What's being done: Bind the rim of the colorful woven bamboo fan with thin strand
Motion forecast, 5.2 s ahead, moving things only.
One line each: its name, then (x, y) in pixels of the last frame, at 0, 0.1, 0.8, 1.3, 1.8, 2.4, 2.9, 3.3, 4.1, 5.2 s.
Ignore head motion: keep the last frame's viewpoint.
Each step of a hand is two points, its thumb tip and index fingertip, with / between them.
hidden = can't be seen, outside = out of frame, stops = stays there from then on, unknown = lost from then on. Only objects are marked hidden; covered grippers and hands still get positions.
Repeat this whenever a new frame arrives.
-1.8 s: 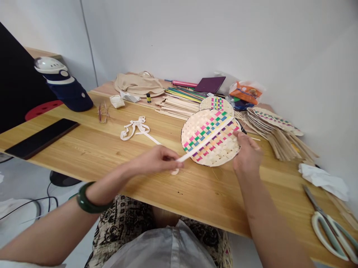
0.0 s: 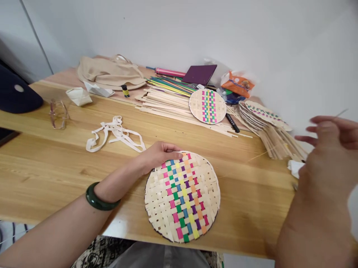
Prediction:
left hand: (186, 157)/(185, 157) (186, 156)/(186, 157) (188, 158)/(188, 158) (185, 149)/(187, 154) (175, 152)/(186, 149) (180, 153)/(187, 153) (180, 154)/(186, 154) (186, 152)/(182, 157) (183, 148)/(180, 160) (187, 159)/(185, 163)
right hand: (290, 129)/(270, 131) (261, 131)/(250, 132) (198, 151)/(198, 152) (194, 159)/(195, 162) (194, 160)/(194, 163) (195, 159)/(195, 160) (196, 157)/(197, 159) (195, 157)/(196, 159) (195, 158)/(196, 160) (193, 159)/(194, 162)

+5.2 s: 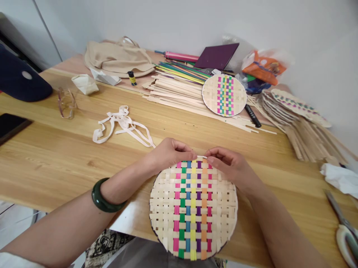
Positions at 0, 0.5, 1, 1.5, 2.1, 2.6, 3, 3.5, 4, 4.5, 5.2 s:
round woven bamboo fan with colorful stripes: (194, 206) (195, 204) (195, 202) (192, 206) (192, 208) (192, 207) (195, 211) (195, 212) (200, 215) (206, 218) (200, 213)
left hand: (198, 157)/(195, 160) (194, 144)/(194, 154) (194, 142)/(194, 150) (200, 154)/(198, 158) (200, 157)/(198, 160) (198, 158)/(197, 160) (200, 160)/(199, 161) (200, 160)/(200, 162) stops
right hand: (206, 157)/(206, 160) (206, 159)/(207, 162) (207, 156)/(208, 160) (204, 159)/(205, 163) (203, 161)/(204, 164) (206, 158)/(206, 161) (209, 156)/(203, 154) (208, 164)/(200, 164) (209, 163)/(202, 164) (206, 168)/(200, 164) (207, 163)/(207, 163)

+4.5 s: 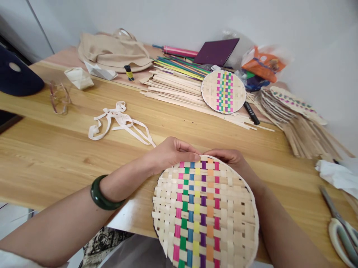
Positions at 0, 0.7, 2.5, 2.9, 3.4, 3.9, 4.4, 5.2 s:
round woven bamboo fan with colorful stripes: (205, 214) (199, 209) (191, 192) (192, 201) (192, 202) (189, 209) (190, 208) (190, 195)
long white binding ribbon: (126, 124) (126, 123) (118, 122) (120, 122) stops
sewing needle with thin thread: hidden hidden hidden (203, 151) (201, 152) (199, 159) (198, 158) hidden
left hand: (203, 159)/(202, 159) (202, 157)/(200, 159) (191, 145)/(190, 148) (197, 151)/(196, 155) (196, 152)/(196, 155) (198, 158)/(195, 163) (199, 158)/(197, 162) (193, 148)/(191, 151)
right hand: (205, 165)/(199, 161) (206, 160)/(206, 159) (294, 141)/(289, 134) (213, 155)/(206, 154) (211, 156)/(204, 155) (206, 159)/(204, 167) (205, 159)/(202, 160) (224, 189)/(208, 178)

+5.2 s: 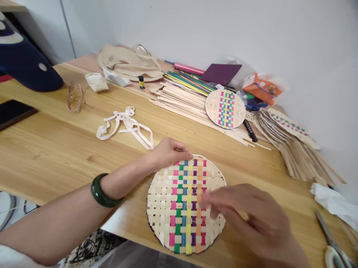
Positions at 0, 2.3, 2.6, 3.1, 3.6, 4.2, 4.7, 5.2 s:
round woven bamboo fan with colorful stripes: (187, 204) (192, 223) (189, 217) (190, 216) (191, 217) (191, 219) (191, 219) (188, 218)
left hand: (194, 157)/(192, 160) (201, 167)/(199, 169) (200, 168)/(199, 169) (201, 158)/(203, 162) (201, 159)/(201, 166) (198, 163)/(199, 165) (191, 164)/(197, 171) (198, 170)/(194, 171)
right hand: (222, 199)/(208, 187) (283, 149)/(275, 156) (214, 158)/(214, 158) (206, 171)/(210, 179) (207, 172)/(212, 181) (205, 174)/(210, 182) (205, 173)/(210, 182) (203, 173)/(207, 181)

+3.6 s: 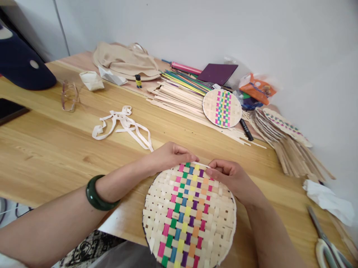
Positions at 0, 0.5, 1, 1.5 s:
left hand: (198, 158)/(199, 165) (195, 162)/(197, 164) (189, 163)/(194, 170) (196, 169)/(192, 169)

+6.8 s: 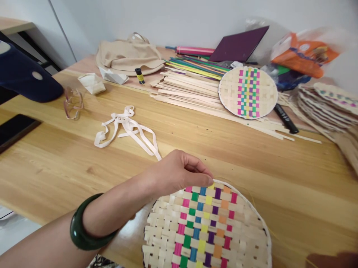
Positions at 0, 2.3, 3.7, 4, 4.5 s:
round woven bamboo fan with colorful stripes: (206, 232) (204, 249) (204, 244) (205, 243) (213, 250)
long white binding ribbon: (133, 129) (109, 129) (123, 129) (125, 128) (121, 130)
left hand: (217, 182)/(213, 183) (201, 162)/(193, 169) (212, 172)/(210, 173) (209, 174)/(208, 176) (215, 178)/(213, 181)

